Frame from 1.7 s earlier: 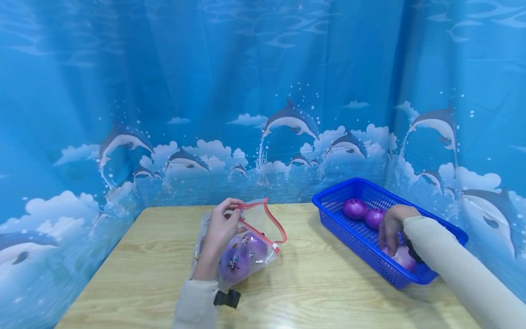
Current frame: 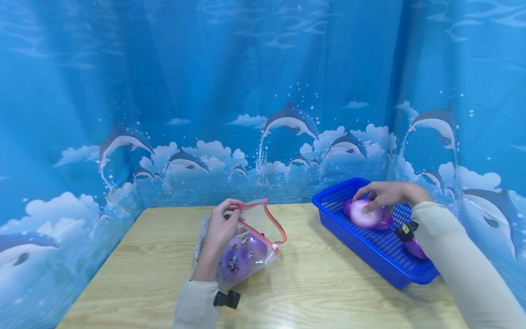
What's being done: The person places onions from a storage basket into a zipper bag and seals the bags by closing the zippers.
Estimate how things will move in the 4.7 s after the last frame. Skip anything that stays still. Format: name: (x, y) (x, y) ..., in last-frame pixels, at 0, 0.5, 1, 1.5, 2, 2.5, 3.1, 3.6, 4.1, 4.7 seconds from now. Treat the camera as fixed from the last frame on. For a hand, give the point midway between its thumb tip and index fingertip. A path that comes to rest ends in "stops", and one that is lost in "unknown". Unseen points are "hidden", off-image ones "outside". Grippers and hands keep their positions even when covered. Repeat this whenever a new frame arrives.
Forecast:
pale purple onion: (366, 213) (352, 211) (341, 212) (333, 211) (318, 212) (301, 216) (289, 220) (281, 223) (278, 223) (275, 223)
right hand: (357, 208) (344, 205) (333, 206) (324, 205) (310, 207) (293, 210) (283, 215) (275, 217) (272, 218) (269, 218)

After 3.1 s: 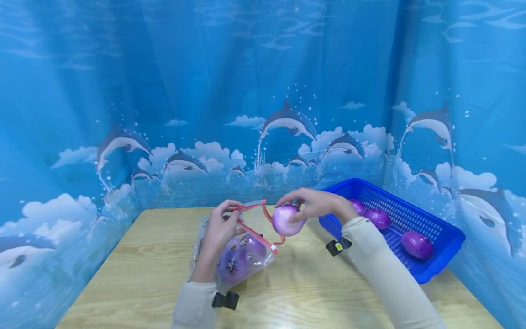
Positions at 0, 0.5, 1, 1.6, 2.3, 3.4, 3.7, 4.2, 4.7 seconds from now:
pale purple onion: (288, 220) (280, 224) (277, 223) (273, 223) (271, 224) (265, 226) (263, 227) (262, 228) (256, 226)
right hand: (281, 215) (273, 218) (270, 218) (267, 219) (265, 220) (262, 222) (261, 224) (259, 225) (256, 225)

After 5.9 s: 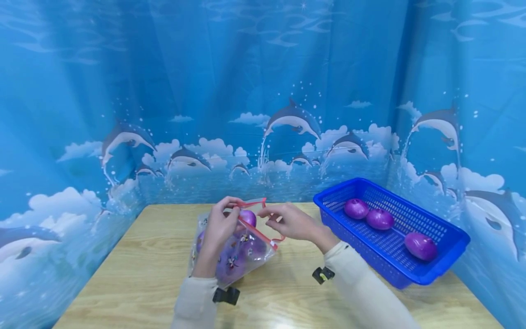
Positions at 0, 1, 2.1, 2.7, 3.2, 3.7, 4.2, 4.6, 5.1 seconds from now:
dark purple onion: (380, 219) (380, 219) hidden (378, 222) (378, 222) (377, 223) (380, 223) (378, 219) (369, 213)
right hand: (262, 221) (340, 191) unknown

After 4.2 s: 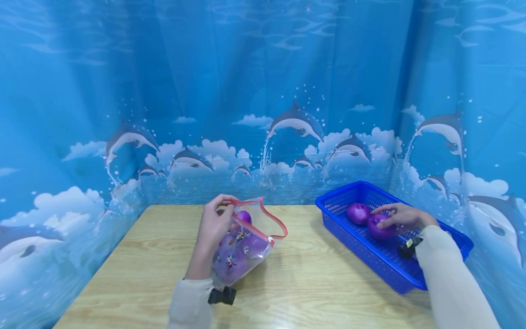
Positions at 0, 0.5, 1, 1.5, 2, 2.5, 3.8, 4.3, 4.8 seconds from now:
dark purple onion: (382, 227) (380, 222) (371, 216) (360, 209) (344, 203) (330, 203) (294, 210) (283, 213) (275, 218)
right hand: (376, 220) (374, 216) (364, 211) (352, 203) (337, 199) (321, 200) (287, 208) (275, 212) (268, 216)

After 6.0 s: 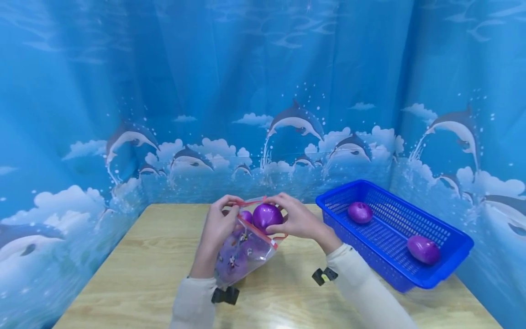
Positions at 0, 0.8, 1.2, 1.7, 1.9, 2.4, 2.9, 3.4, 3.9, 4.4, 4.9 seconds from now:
dark purple onion: (268, 219) (260, 219) (258, 219) (251, 224) (248, 226) (245, 231) (244, 235) stops
right hand: (263, 217) (259, 217) (260, 218) (256, 225) (255, 228) (254, 226) (270, 219) (312, 208) (346, 204) (363, 205) (363, 203)

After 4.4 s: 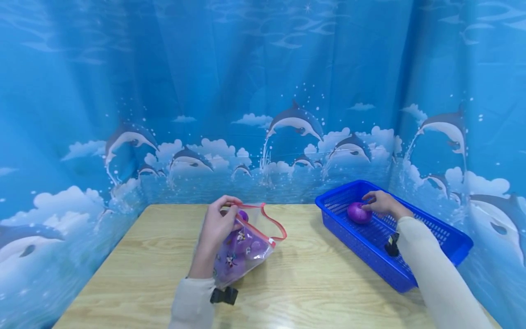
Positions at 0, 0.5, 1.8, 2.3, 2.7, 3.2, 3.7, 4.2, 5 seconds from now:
dark purple onion: (359, 213) (359, 213) (356, 214) (353, 211) (354, 208) (350, 202) (339, 197) (322, 198) (295, 207)
right hand: (363, 205) (362, 204) (352, 211) (350, 206) (350, 204) (347, 198) (336, 193) (319, 194) (292, 204)

